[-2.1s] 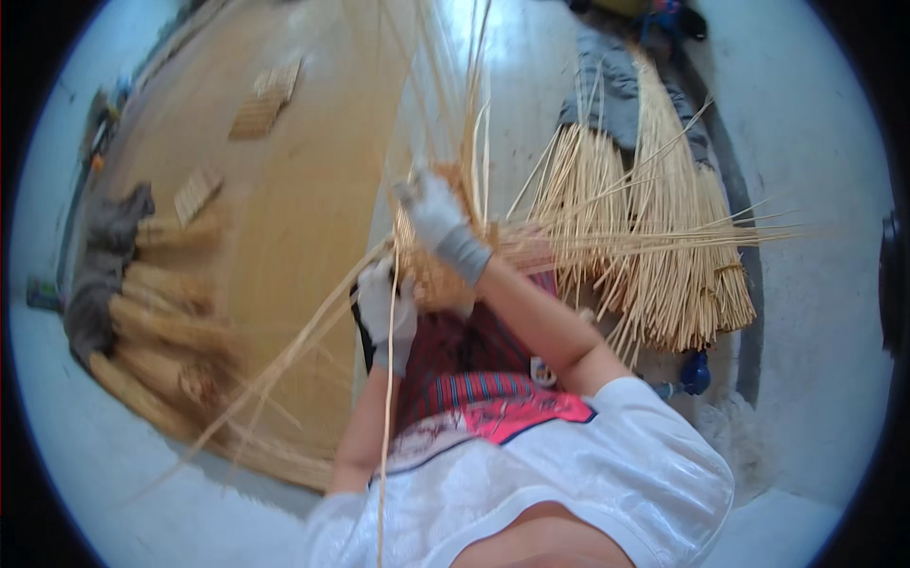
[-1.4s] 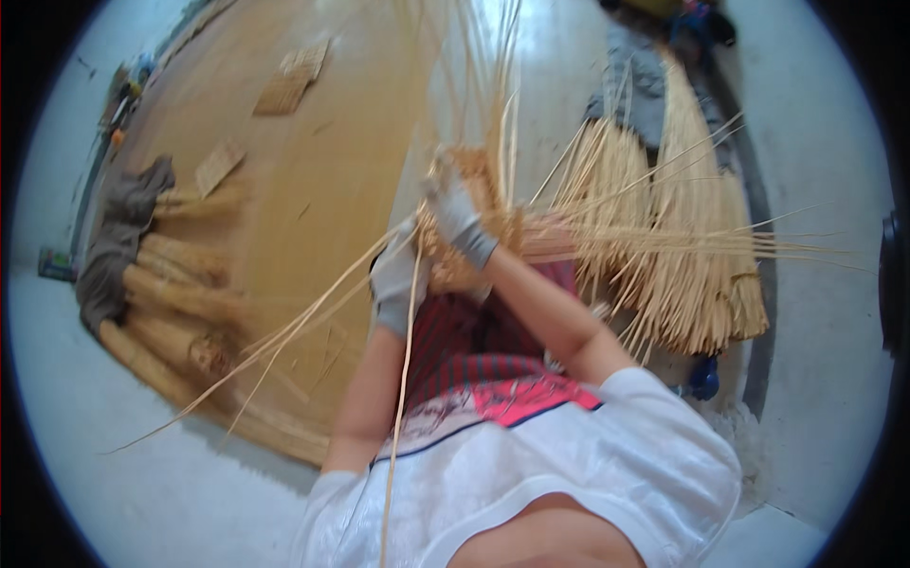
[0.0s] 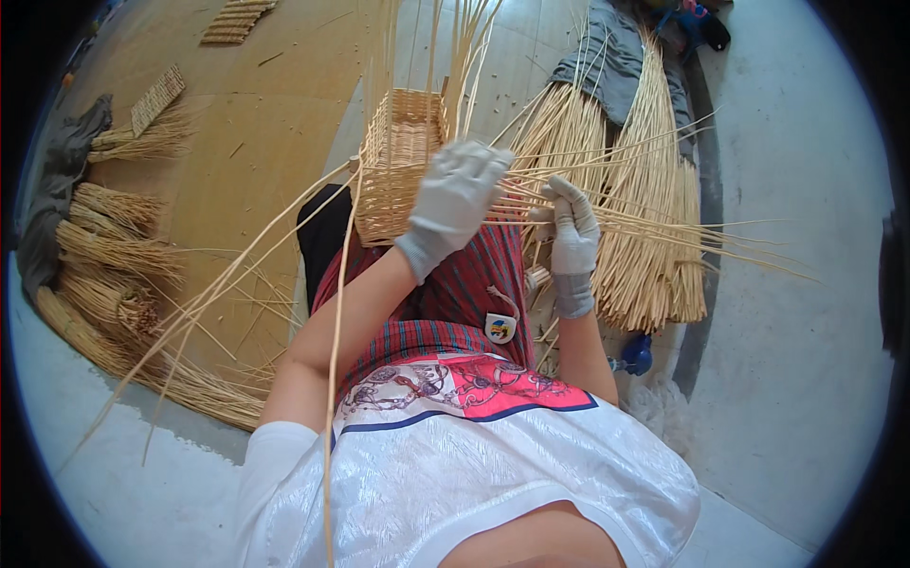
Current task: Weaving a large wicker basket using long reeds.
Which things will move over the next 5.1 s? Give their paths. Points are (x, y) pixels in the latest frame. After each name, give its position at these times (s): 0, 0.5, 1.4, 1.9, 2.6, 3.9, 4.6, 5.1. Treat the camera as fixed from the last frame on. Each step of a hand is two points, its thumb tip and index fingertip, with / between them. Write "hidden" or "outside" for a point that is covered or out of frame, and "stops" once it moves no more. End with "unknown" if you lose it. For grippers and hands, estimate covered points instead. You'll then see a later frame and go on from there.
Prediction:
rectangular wicker basket: (398, 170) (416, 171) (405, 167) (415, 155) (428, 157) (421, 155) (426, 159) (416, 160)
left hand: (479, 186)/(496, 160) (368, 207)/(364, 199) (387, 177)/(379, 166) (449, 205)/(460, 170) (425, 162)/(421, 140) (420, 221)/(414, 157) (381, 192)/(354, 166) (397, 170)/(385, 168)
right hand: (560, 199)/(554, 182) (562, 196)/(571, 173) (405, 126)/(411, 94) (499, 130)/(498, 119) (463, 165)/(488, 132) (455, 119)/(460, 98) (321, 251)/(311, 219) (447, 138)/(445, 119)

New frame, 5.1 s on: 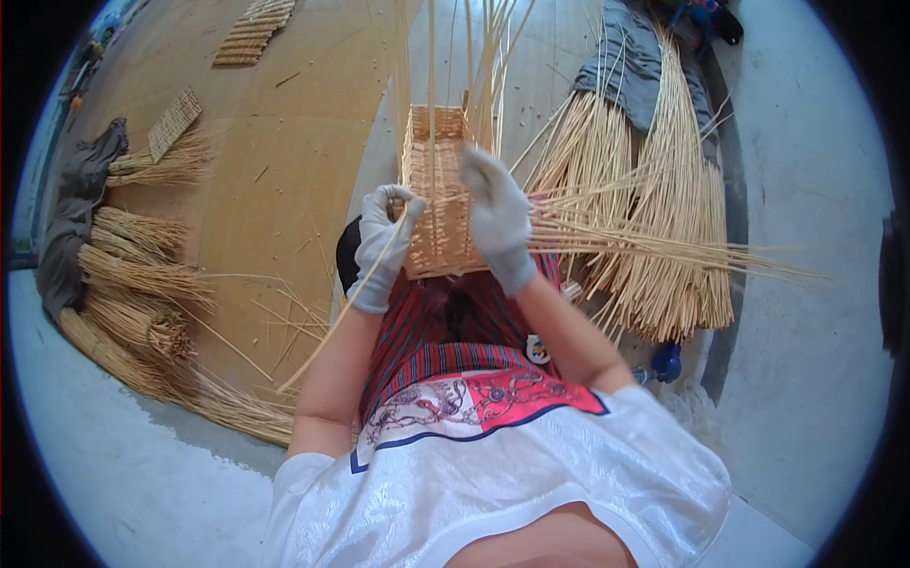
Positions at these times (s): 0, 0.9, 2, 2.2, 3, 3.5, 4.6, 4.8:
rectangular wicker basket: (439, 192) (438, 186) (432, 191) (447, 194) (467, 199) (469, 196) (420, 189) (465, 145)
small blue tape measure: hidden hidden hidden hidden hidden hidden (704, 159) (757, 142)
left hand: (422, 203)/(409, 201) (477, 225)/(484, 189) (452, 225)/(451, 189) (445, 222)/(452, 173) (495, 209)/(493, 163) (494, 212)/(489, 173) (42, 173)/(70, 126) (95, 122)/(131, 64)
right hand: (469, 172)/(466, 152) (472, 218)/(469, 188) (537, 162)/(524, 156) (503, 116)/(494, 74) (544, 169)/(528, 153) (556, 277)/(544, 259) (714, 150)/(695, 132) (768, 128)/(746, 119)

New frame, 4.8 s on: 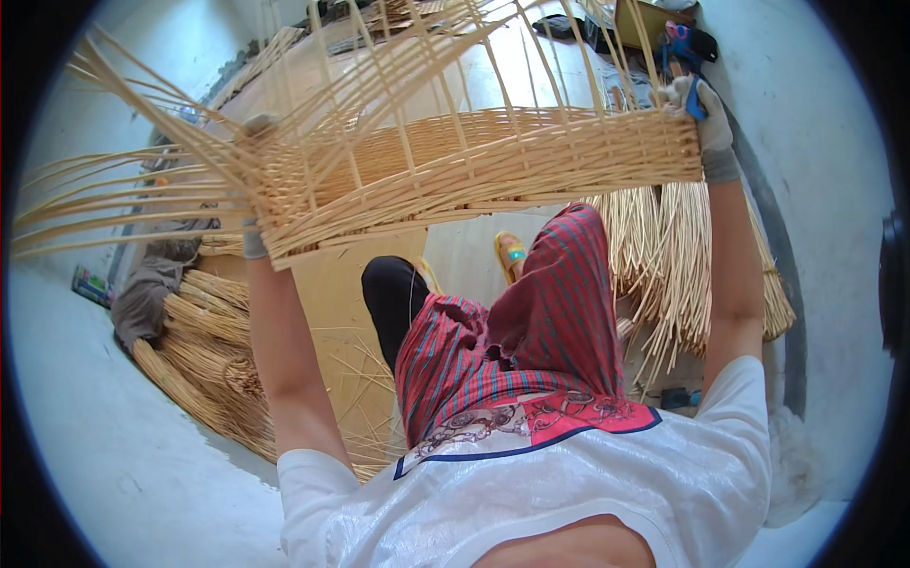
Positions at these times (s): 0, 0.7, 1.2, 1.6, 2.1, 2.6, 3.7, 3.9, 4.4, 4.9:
rectangular wicker basket: (469, 168) (504, 228) (496, 230) (506, 191) (485, 235) (482, 270) stops
small blue tape measure: (694, 99) (633, 186) (653, 198) (651, 160) (616, 191) (617, 240) (542, 286) (531, 225) (484, 210) (587, 194)
left hand: (238, 147)/(260, 123) (359, 189)/(380, 182) (345, 204)/(364, 196) (336, 174)/(365, 167) (308, 226)/(337, 221) (325, 257)/(350, 261) (387, 315)/(383, 319) (318, 257)/(314, 252) (355, 254)/(355, 242) (352, 253)/(352, 250)
right hand: (694, 82)/(677, 87) (630, 168)/(619, 174) (651, 181)/(635, 186) (651, 139)/(641, 139) (622, 177)/(611, 175) (618, 219)/(608, 223) (533, 290)/(544, 293) (525, 227)/(536, 228) (477, 211)/(491, 209) (578, 201)/(591, 200)

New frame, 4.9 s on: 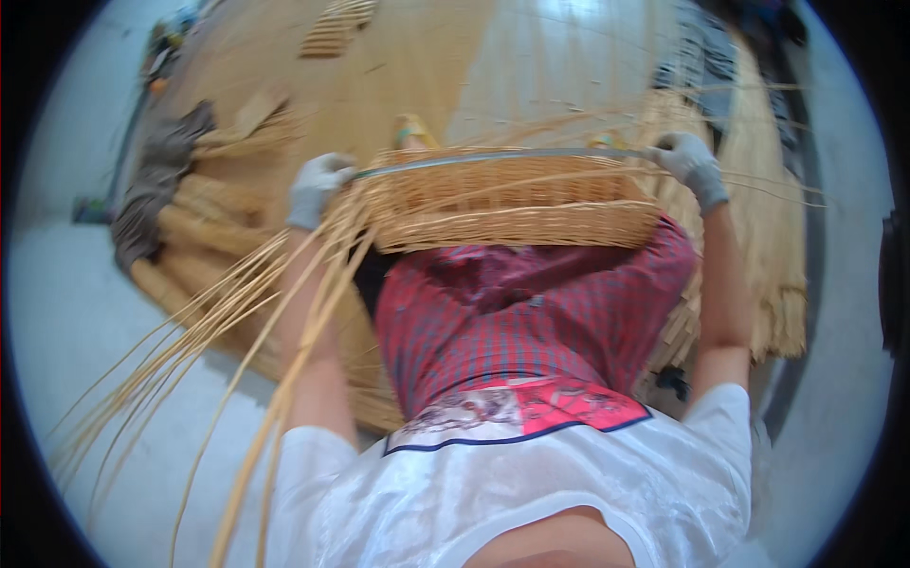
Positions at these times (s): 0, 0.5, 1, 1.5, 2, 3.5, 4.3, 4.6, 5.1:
rectangular wicker basket: (509, 202) (509, 202) (509, 202) (496, 197) (511, 188) (512, 190) (528, 192) (518, 198) (528, 193)
small blue tape measure: (651, 152) (665, 168) (663, 167) (577, 218) (487, 271) stops
left hand: (350, 170)/(350, 165) (334, 177)/(333, 167) (322, 160)/(321, 151) (363, 244)/(362, 236) (430, 248)/(403, 218) (445, 219)/(424, 220) (460, 226)/(444, 222) (459, 227)/(447, 219) (438, 211)/(438, 223)
right hand: (636, 153)/(651, 155) (661, 168)/(669, 166) (666, 162)/(669, 158) (557, 342)/(571, 326) (502, 205)/(494, 190) (507, 208)/(523, 206) (393, 93)/(392, 77) (369, 135)/(382, 126) (450, 137)/(448, 115)

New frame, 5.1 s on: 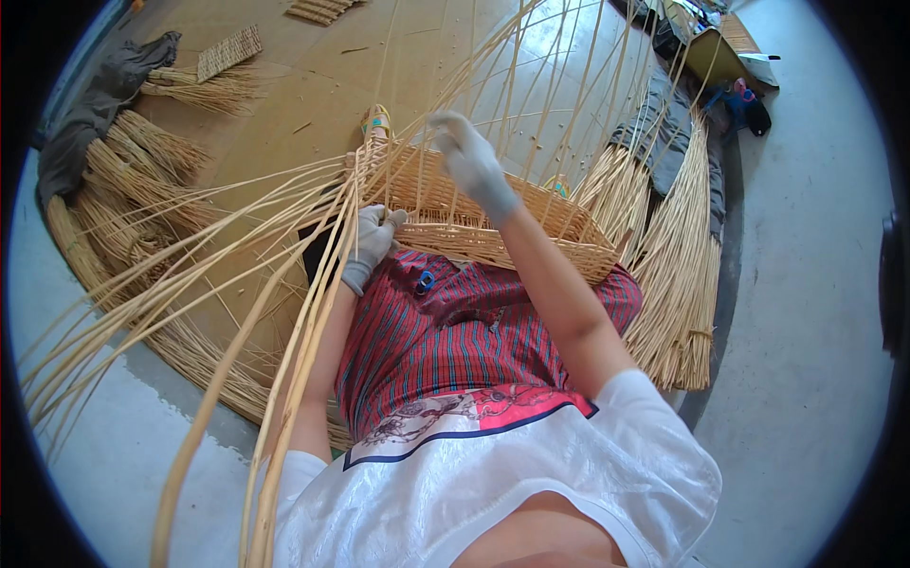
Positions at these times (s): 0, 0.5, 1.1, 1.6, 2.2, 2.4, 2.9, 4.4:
rectangular wicker basket: (483, 213) (479, 212) (478, 216) (484, 219) (486, 218) (491, 220) (483, 220) (505, 148)
left hand: (405, 212)/(400, 224) (406, 196)/(394, 180) (463, 214)/(442, 219) (498, 225)/(487, 219) (513, 194)/(493, 178) (526, 178)/(501, 158) (542, 221)/(531, 233) (487, 195)/(541, 168)
right hand: (446, 142)/(450, 119) (530, 212)/(543, 192) (549, 217)/(547, 209) (566, 230)/(578, 223) (590, 234)/(592, 223) (593, 231)/(594, 227) (595, 185)/(602, 160) (637, 179)/(620, 171)

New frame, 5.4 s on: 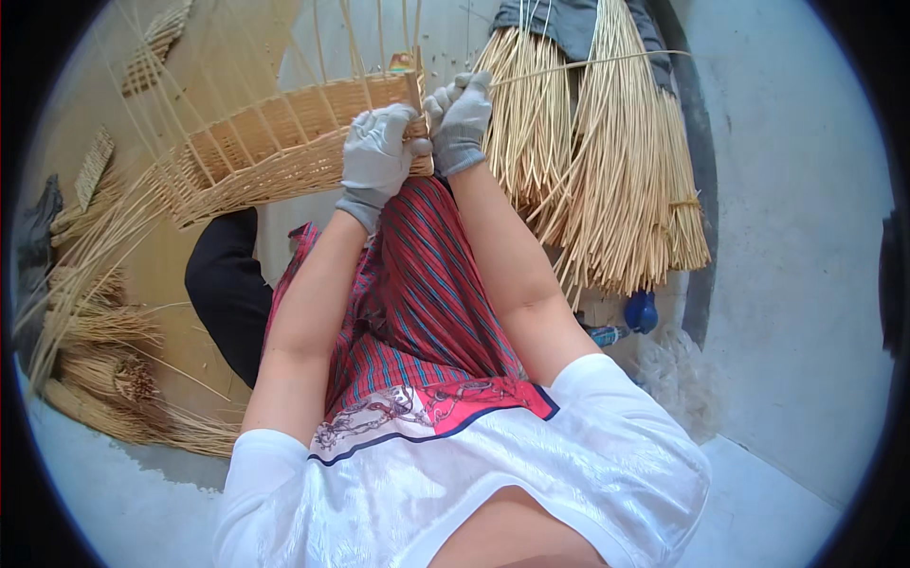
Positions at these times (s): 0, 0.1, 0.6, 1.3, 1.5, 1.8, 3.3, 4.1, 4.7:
rectangular wicker basket: (301, 146) (299, 146) (284, 147) (285, 148) (291, 148) (279, 152) (291, 147) (293, 222) (289, 272)
left hand: (425, 142)/(409, 111) (427, 139)/(407, 100) (401, 114)/(390, 102) (458, 11)/outside (383, 91)/(355, 26) (368, 161)/(369, 97) (323, 167)/(310, 126) (193, 289)/(198, 267) (192, 278)/(203, 263)
right hand: (490, 73)/(457, 85) (501, 72)/(461, 75) (355, 122)/(354, 104) (413, 93)/(423, 82) (419, 90)/(423, 77) (395, 143)/(386, 75) (350, 150)/(331, 122) (418, 228)/(399, 159) (171, 293)/(165, 268)

